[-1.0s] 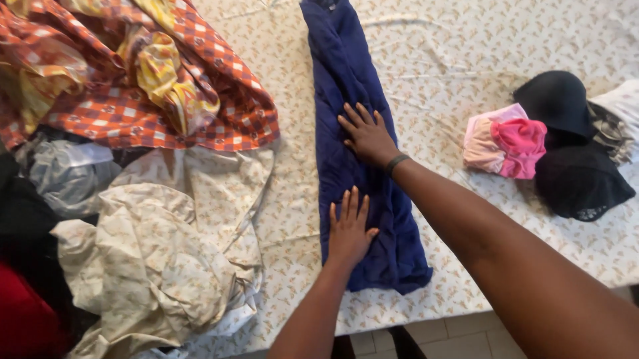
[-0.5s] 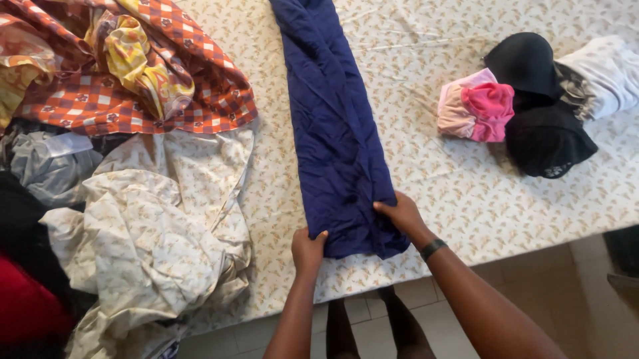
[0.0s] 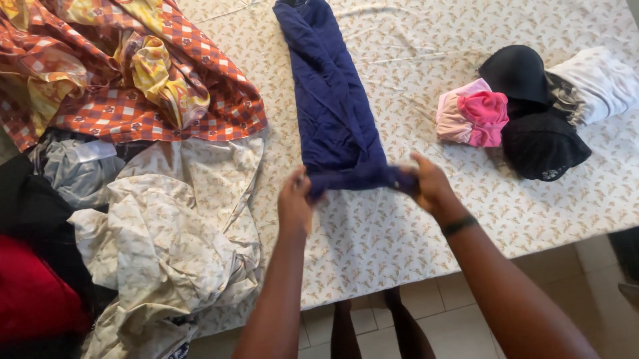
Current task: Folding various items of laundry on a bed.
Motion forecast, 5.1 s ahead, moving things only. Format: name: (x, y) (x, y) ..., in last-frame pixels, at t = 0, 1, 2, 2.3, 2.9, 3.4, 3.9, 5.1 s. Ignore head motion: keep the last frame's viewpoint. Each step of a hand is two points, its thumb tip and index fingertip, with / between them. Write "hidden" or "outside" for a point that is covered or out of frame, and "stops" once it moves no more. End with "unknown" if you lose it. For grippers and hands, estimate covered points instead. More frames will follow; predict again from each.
navy blue shirt: (337, 115) (335, 152) (321, 127) (325, 133) (334, 150) (332, 149) (344, 176) (365, 189)
left hand: (307, 179)/(300, 166) (331, 243)/(338, 231) (338, 195)/(332, 163) (325, 216)/(324, 186) (315, 169)/(313, 169) (325, 210)/(324, 176) (317, 185)/(314, 180) (332, 197)/(334, 193)
right hand: (411, 161)/(406, 154) (396, 211)/(377, 211) (356, 205)/(340, 179) (369, 187)/(345, 173) (366, 169)/(356, 154) (372, 192)/(347, 173) (379, 179)/(362, 166) (369, 188)/(379, 175)

